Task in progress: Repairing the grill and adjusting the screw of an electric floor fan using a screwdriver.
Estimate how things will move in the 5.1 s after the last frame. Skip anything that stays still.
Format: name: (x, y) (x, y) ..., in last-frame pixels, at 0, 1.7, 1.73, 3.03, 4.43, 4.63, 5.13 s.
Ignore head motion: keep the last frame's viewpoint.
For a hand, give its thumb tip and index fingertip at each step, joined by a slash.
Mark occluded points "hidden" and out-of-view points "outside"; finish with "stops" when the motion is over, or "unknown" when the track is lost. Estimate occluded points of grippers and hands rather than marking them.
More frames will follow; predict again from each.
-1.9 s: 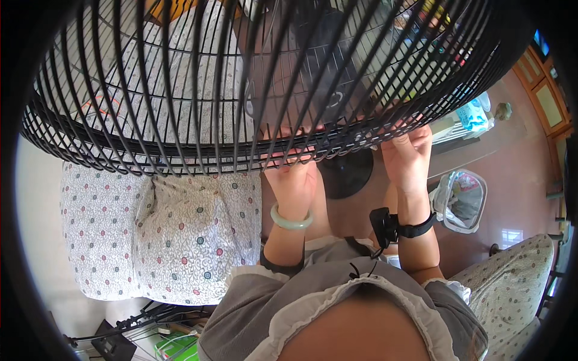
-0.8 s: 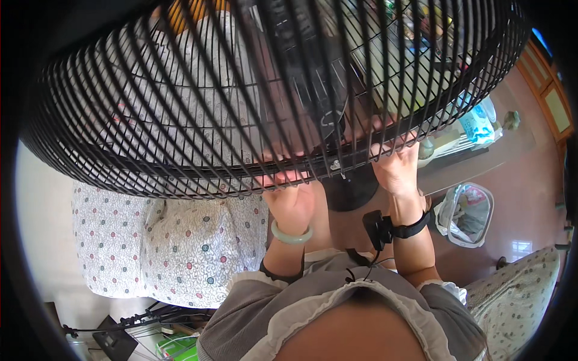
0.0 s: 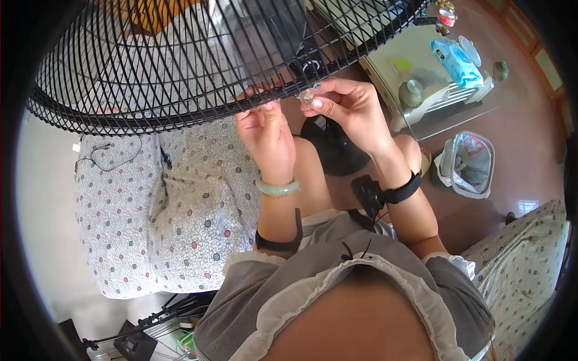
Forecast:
black floor fan with wire grill: (217, 50) (212, 55) (213, 55) (223, 51) (233, 33) (240, 38) (229, 40)
left hand: (265, 101)/(260, 93) (213, 116)/(187, 73) (215, 116)/(188, 73) (231, 114)/(198, 75) (208, 136)/(200, 81) unknown
right hand: (315, 101)/(309, 93) (303, 106)/(305, 105) (303, 104)/(306, 104) (305, 96)/(302, 93) (408, 36)/(391, 22) (403, 34)/(393, 22) (404, 26)/(396, 20)

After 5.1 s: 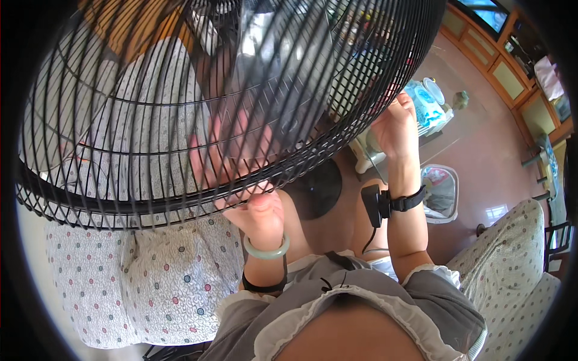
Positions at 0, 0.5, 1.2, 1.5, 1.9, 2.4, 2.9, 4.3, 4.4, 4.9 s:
black floor fan with wire grill: (226, 99) (248, 75) (319, 48) hidden hidden hidden hidden hidden hidden (324, 15)
left hand: (257, 205)/(192, 137) (288, 186)/(204, 133) (262, 178)/(238, 159) (288, 187)/(259, 167) (293, 214)/(263, 175) (303, 220)/(268, 185) (280, 219)/(253, 187) (283, 220)/(254, 183) (283, 216)/(253, 181) (282, 173)/(263, 155)
right hand: (387, 87)/(380, 81) (394, 88)/(384, 79) (426, 66)/(409, 57) (441, 53)/(420, 46) (453, 54)/(434, 49) (485, 58)/(464, 49) (493, 85)/(474, 74) (485, 68)/(461, 56) (482, 64)/(459, 52) (476, 14)/(445, 4)

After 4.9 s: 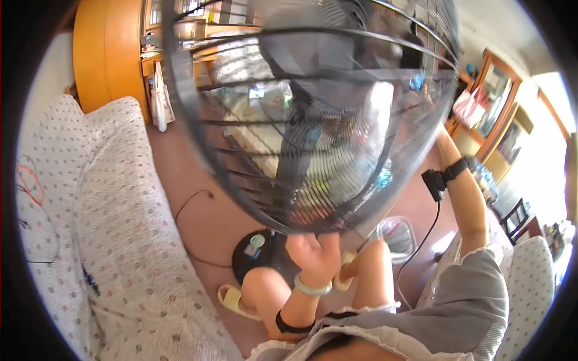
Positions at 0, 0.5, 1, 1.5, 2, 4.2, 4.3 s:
black floor fan with wire grill: (312, 99) (215, 126) (209, 104) (235, 83) stops
yellow and navy screwdriver: hidden hidden hidden (384, 150) (384, 150) (390, 166) (393, 166)
blue wet wipes pack: (384, 173) (384, 173) (384, 173) (384, 173) (359, 173) (354, 175) (354, 175)
left hand: (329, 222)/(312, 209) (311, 212)/(296, 201) (317, 209)/(306, 207) (319, 228)/(302, 216) (315, 235)/(296, 227) (303, 224)/(287, 215) (301, 225)/(285, 216)
right hand: (426, 94)/(409, 91) (372, 189)/(346, 190) (372, 235)/(367, 222) (384, 183)/(392, 175) (359, 187)/(368, 175) (385, 165)/(383, 165) (389, 167)/(386, 167)

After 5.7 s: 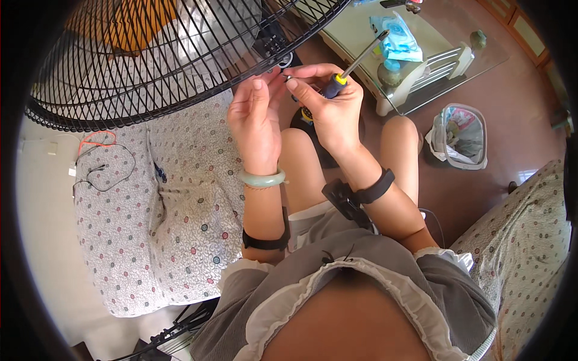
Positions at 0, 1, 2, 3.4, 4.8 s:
black floor fan with wire grill: (167, 50) (139, 27) (129, 6) (133, 32) (137, 32)
yellow and navy screwdriver: (340, 79) (357, 66) (348, 68) (350, 80) (339, 82)
small metal screw: (287, 78) (301, 55) (304, 56) (295, 71) (283, 72)
left hand: (256, 81)/(266, 74) (263, 65)/(264, 67) (250, 64)/(254, 59) (257, 69)/(260, 61) (265, 67)/(269, 60)
right hand: (293, 82)/(298, 73) (309, 63)/(313, 58) (307, 64)/(312, 61) (302, 78)/(308, 73) (290, 75)/(300, 78)

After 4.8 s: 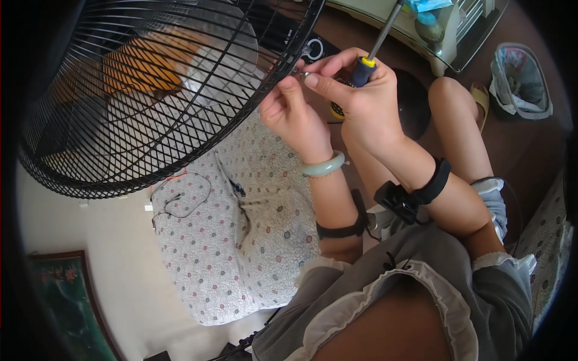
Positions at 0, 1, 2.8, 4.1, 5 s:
black floor fan with wire grill: (154, 86) (206, 4) outside (176, 66) (185, 67)
yellow and navy screwdriver: (365, 67) (406, 70) (368, 35) (405, 53) (402, 56)
small metal screw: (304, 74) (361, 65) hidden (331, 59) (331, 59)
left hand: (286, 75)/(288, 65) (268, 54)/(288, 48) (268, 61)/(293, 40) (279, 76)/(292, 73) (273, 87)/(297, 77)
right hand: (313, 75)/(325, 73) (362, 73)/(375, 70) (346, 36)/(344, 38) (340, 63)/(353, 54) (340, 64)/(356, 54)

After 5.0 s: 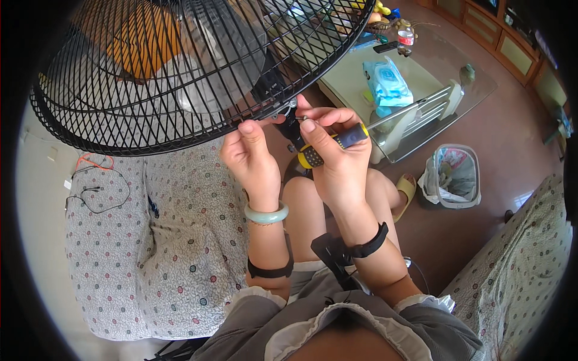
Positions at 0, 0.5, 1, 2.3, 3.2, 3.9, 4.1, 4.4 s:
black floor fan with wire grill: (190, 63) (194, 68) (196, 81) (206, 89) (232, 9) (227, 6) (232, 2) (249, 15)
yellow and navy screwdriver: (358, 134) (357, 137) (341, 133) (345, 111) (348, 108) (332, 115) (336, 107) (332, 104)
small metal screw: (303, 118) (297, 122) (284, 117) (287, 109) (313, 89) (300, 93) stops
left hand: (245, 121)/(265, 122) (252, 117)/(272, 115) (251, 118)/(272, 120) (273, 115)/(268, 99) (288, 91)/(292, 84) (293, 91)/(298, 80) (295, 91)/(299, 80) (298, 102)/(297, 84)
right hand: (307, 124)/(323, 121) (302, 127)/(319, 122) (288, 122)/(307, 119) (296, 110)/(313, 102) (318, 95)/(328, 87) (304, 103)/(311, 98) stops

